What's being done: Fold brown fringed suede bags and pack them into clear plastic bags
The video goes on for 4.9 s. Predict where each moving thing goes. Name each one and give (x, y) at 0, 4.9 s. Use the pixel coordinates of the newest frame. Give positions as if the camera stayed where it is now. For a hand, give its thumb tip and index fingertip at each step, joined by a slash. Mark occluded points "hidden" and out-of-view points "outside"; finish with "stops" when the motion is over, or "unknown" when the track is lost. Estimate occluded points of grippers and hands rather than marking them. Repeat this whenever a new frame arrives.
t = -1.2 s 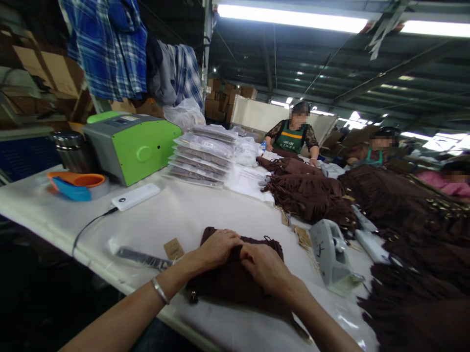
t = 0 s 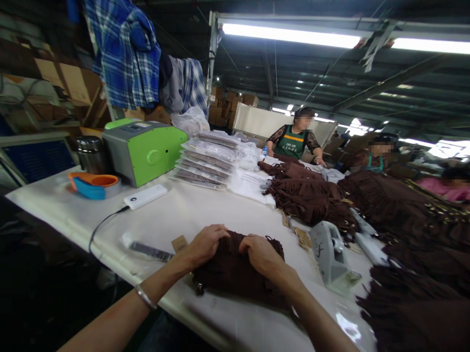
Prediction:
right hand: (250, 248)/(239, 252) (297, 148)/(298, 147)

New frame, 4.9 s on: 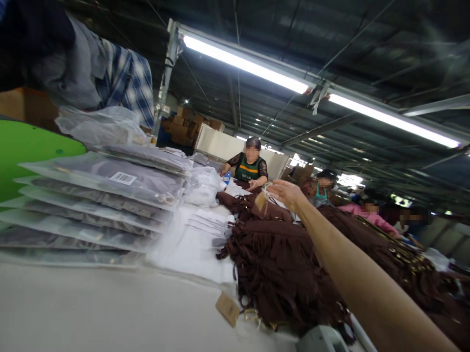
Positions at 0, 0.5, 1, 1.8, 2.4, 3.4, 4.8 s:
right hand: (274, 188)/(275, 185) (324, 182)/(321, 179) outside outside unknown

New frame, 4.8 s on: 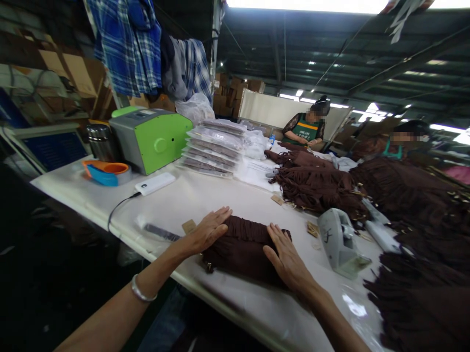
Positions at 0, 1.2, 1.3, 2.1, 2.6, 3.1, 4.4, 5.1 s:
brown fringed suede bag: (245, 250) (267, 236) stops
plastic-wrapped wrist strap: hidden (171, 241) (166, 244) (201, 243) (241, 248) (233, 236) (233, 246) (240, 250)
brown cardboard hang tag: (189, 227) (189, 227) (189, 227) (189, 227) (189, 227) (189, 227) (209, 224) (212, 222)
left hand: (226, 231)/(232, 214) (163, 239)/(171, 227) (155, 246)/(161, 240) (194, 278)/(204, 251) (255, 290)/(254, 269) (225, 257)/(225, 244) (205, 228)/(210, 220) (213, 223)/(217, 210)
right hand: (266, 248)/(268, 228) (227, 265)/(221, 256) (202, 269)/(195, 267) (224, 240)/(222, 244) (254, 256)/(249, 253) (238, 241)/(236, 246) (241, 255)/(236, 263) (231, 233)/(225, 226)

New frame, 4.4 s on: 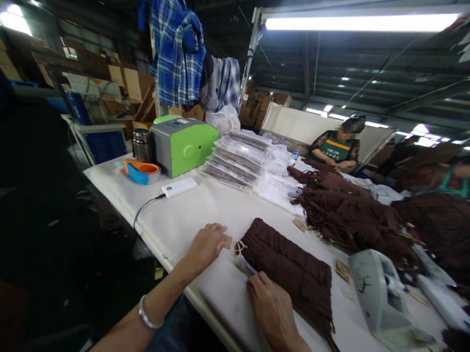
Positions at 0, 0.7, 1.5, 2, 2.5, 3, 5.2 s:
plastic-wrapped wrist strap: (250, 271) (256, 278) (264, 288) stops
brown cardboard hang tag: (226, 241) (231, 242) (258, 230) (259, 235) stops
left hand: (222, 243)/(228, 236) (232, 241)/(237, 227) (248, 217)/(245, 209) (265, 258)/(261, 234) (254, 225)/(248, 221) (254, 243)/(248, 233) (303, 340)/(329, 341)
right hand: (257, 284)/(251, 293) (251, 258)/(246, 248) (261, 237)/(264, 226) (264, 236)/(273, 223) (366, 293)/(360, 286) (307, 268)/(322, 259) unknown

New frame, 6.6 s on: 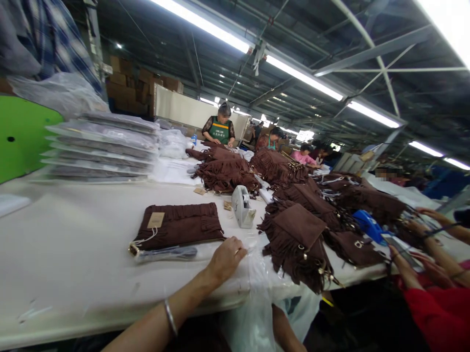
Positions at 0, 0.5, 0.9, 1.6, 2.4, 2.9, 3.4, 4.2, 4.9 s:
brown fringed suede bag: (181, 225) (181, 225) (181, 225) (181, 225) (181, 225) (184, 228) (151, 222) stops
small clear plastic bag: (251, 245) (215, 245) (209, 244) (183, 247) (184, 223) (181, 227) stops
left hand: (243, 250)/(242, 257) (215, 239)/(205, 241) (211, 236)/(200, 238) (162, 251)/(159, 249) (166, 218)/(166, 213) (154, 204)/(154, 204) (159, 189)/(166, 185) (166, 184)/(171, 182) (167, 184)/(173, 182)

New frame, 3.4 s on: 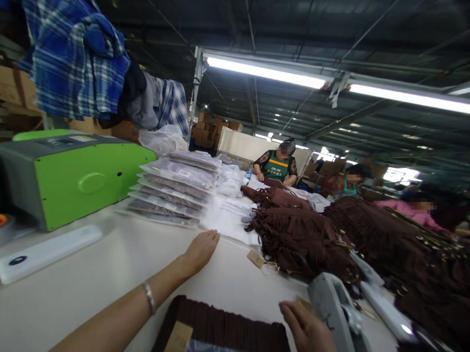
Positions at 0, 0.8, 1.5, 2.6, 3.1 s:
left hand: (209, 245)/(217, 238) (218, 236)/(223, 234) (219, 237)/(226, 234) (229, 248)/(232, 231) (214, 239)/(219, 239)

